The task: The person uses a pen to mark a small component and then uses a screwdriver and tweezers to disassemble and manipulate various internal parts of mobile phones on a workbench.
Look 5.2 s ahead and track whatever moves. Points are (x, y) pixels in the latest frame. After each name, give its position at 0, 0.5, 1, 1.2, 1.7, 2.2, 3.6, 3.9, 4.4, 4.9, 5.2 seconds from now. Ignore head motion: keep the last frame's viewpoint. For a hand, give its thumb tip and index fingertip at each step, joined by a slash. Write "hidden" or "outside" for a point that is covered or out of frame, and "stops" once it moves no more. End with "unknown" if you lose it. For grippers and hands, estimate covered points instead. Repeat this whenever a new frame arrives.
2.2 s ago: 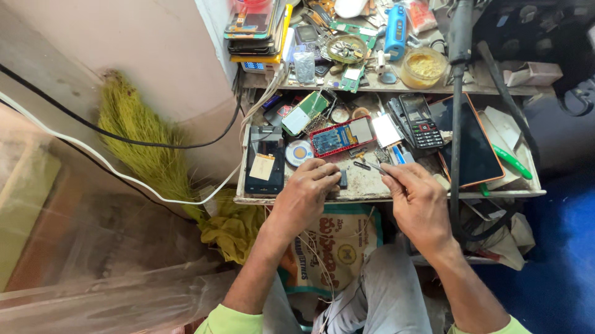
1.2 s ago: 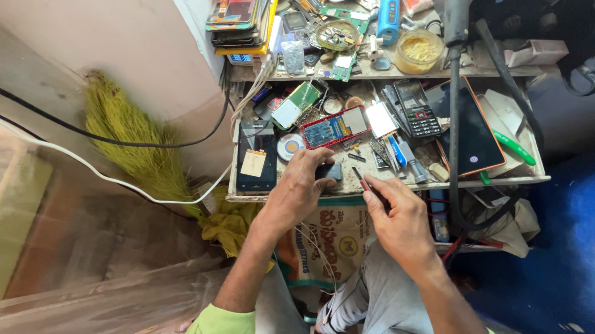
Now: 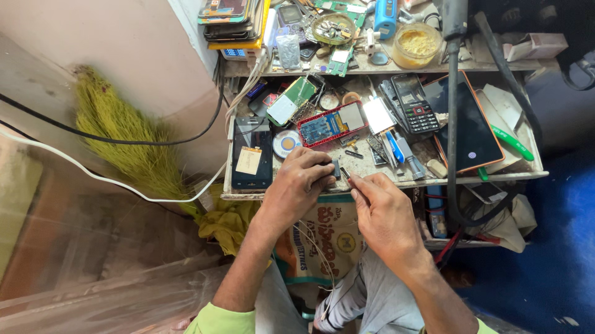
red-handled craft knife: (353, 185) (354, 184) (353, 184) (353, 183) (354, 178) (354, 170) (340, 164) (341, 167) (343, 171) (347, 172) (353, 173)
right hand: (354, 191)/(350, 174) (354, 192)/(351, 175) (353, 191)/(350, 176) (353, 191)/(350, 174) (355, 183)/(352, 171) (359, 172)/(355, 166) (359, 163)/(362, 164) (355, 170)/(358, 169) (360, 186)/(358, 185) (354, 179)/(352, 176) (352, 195)/(353, 189)

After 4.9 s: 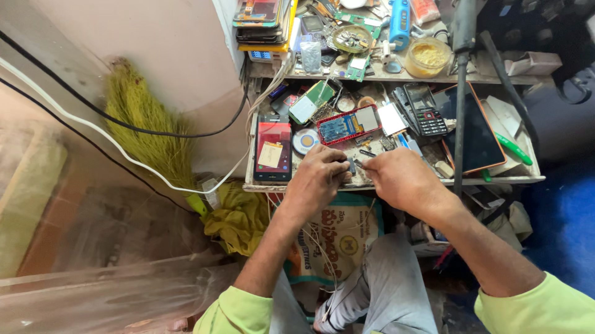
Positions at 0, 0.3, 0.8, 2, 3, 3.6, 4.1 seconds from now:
red-handled craft knife: (363, 168) (369, 169) (380, 171) (368, 178) (368, 179) (384, 180) (373, 175)
left hand: (349, 175)/(349, 166) (347, 176)/(349, 167) (348, 176)/(349, 166) (351, 172)/(353, 161) (350, 172)/(352, 161) (339, 168)/(348, 155) (346, 164)/(352, 152)
right hand: (369, 175)/(367, 172) (367, 190)/(367, 185) (380, 176)/(380, 164) (369, 186)/(367, 172) (368, 186)/(366, 172) (382, 186)/(382, 169) (372, 181)/(373, 166)

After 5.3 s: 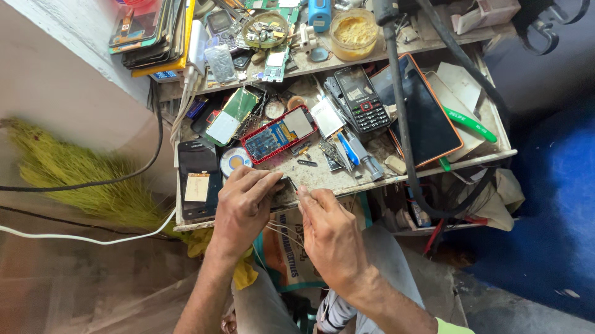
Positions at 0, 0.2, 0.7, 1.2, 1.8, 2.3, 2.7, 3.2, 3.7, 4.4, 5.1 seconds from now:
small flat black phone component: (281, 183) (280, 183) (280, 185) (282, 184) (281, 185) (283, 185) (278, 184) (287, 199) (286, 202) (284, 200) (272, 194)
red-handled craft knife: (297, 190) (294, 189) (294, 188) (293, 188) (293, 187) (295, 187) (343, 212) (330, 218) (334, 227) (309, 212) (322, 206)
left hand: (269, 193)/(278, 172) (271, 191)/(278, 173) (273, 190)/(281, 171) (272, 191)/(282, 173) (271, 191)/(281, 174) (267, 192)/(278, 175) (274, 188)/(276, 175) (286, 204)/(287, 194) (283, 204)/(285, 195) (279, 204)/(283, 190) (276, 195)/(269, 174)
right hand: (301, 206)/(299, 187) (301, 211)/(298, 187) (306, 218)/(300, 185) (303, 220)/(299, 183) (307, 218)/(299, 183) (307, 216)/(300, 186) (344, 226)/(349, 214) (329, 229)/(325, 223) (345, 243)/(331, 252) (317, 230)/(310, 200) (323, 218)/(323, 192)

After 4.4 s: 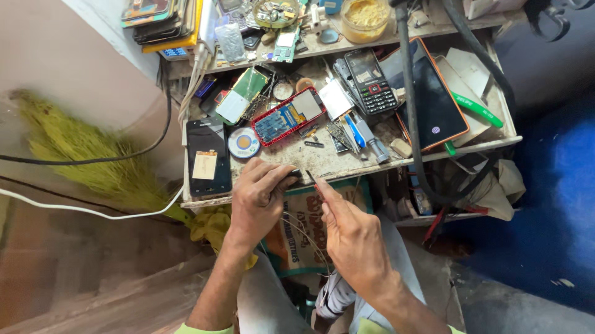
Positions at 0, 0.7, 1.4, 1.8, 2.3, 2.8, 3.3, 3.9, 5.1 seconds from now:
small flat black phone component: (293, 176) (281, 170) (277, 166) (277, 166) (281, 168) stops
red-handled craft knife: (317, 188) (331, 182) (306, 178) (303, 172) (313, 180) (310, 177) (308, 175) (313, 174) (310, 142)
left hand: (288, 180)/(292, 166) (285, 171)/(279, 151) (277, 161)/(276, 144) (279, 163)/(278, 147) (281, 165)/(283, 147) (284, 164)/(283, 145) (285, 165)/(284, 146) (286, 164)/(285, 146) (283, 167)/(283, 154)
right hand: (324, 206)/(319, 176) (331, 194)/(332, 169) (310, 190)/(305, 165) (318, 196)/(305, 164) (313, 190)/(311, 165) (312, 188)/(313, 167) (309, 186)/(311, 167) (312, 178)/(307, 168) (294, 155)/(294, 157)

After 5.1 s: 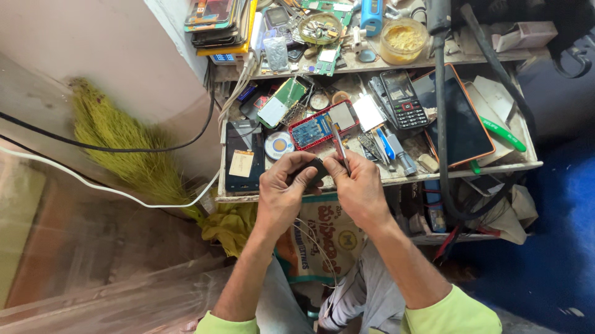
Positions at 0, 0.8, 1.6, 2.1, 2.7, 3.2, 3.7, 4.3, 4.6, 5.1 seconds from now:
small flat black phone component: (312, 173) (315, 172) (314, 170) (310, 168) (312, 168) (326, 167) stops
red-handled craft knife: (340, 148) (341, 149) (345, 145) (351, 144) (350, 153) (356, 155) (352, 180) (346, 178) (349, 177) (359, 181)
left hand: (315, 170)/(315, 158) (314, 168)/(316, 158) (311, 167)/(314, 153) (306, 165)/(309, 152) (310, 163)/(315, 151) (331, 177)/(323, 147) (329, 178)/(328, 162) stops
right hand: (325, 159)/(324, 161) (328, 160)/(323, 166) (325, 157)/(321, 163) (330, 155)/(323, 151) (332, 168)/(325, 157) (357, 165)/(356, 146) (358, 190)/(355, 171) (351, 191)/(348, 173) (355, 184)/(354, 171) (366, 188)/(364, 176)

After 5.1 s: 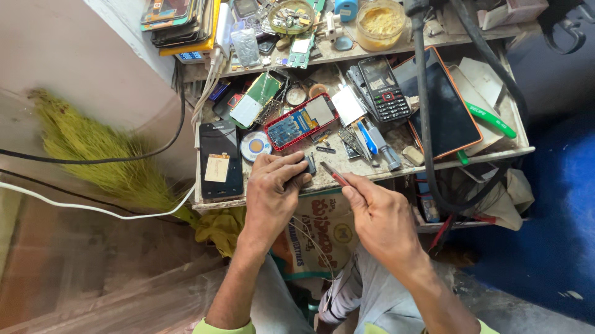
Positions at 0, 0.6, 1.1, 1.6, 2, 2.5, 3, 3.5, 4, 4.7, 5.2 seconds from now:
red-handled craft knife: (339, 179) (327, 177) (325, 176) (323, 175) (321, 173) (321, 172) (320, 172) (320, 174) (326, 176) stops
right hand: (346, 187)/(345, 173) (337, 190)/(328, 171) (334, 190)/(326, 171) (332, 191)/(323, 171) (333, 186)/(327, 175) (337, 191)/(327, 174) (334, 197)/(325, 171) (344, 201)/(326, 171) (347, 199)/(333, 170) (334, 188)/(328, 170) (334, 190)/(332, 175)

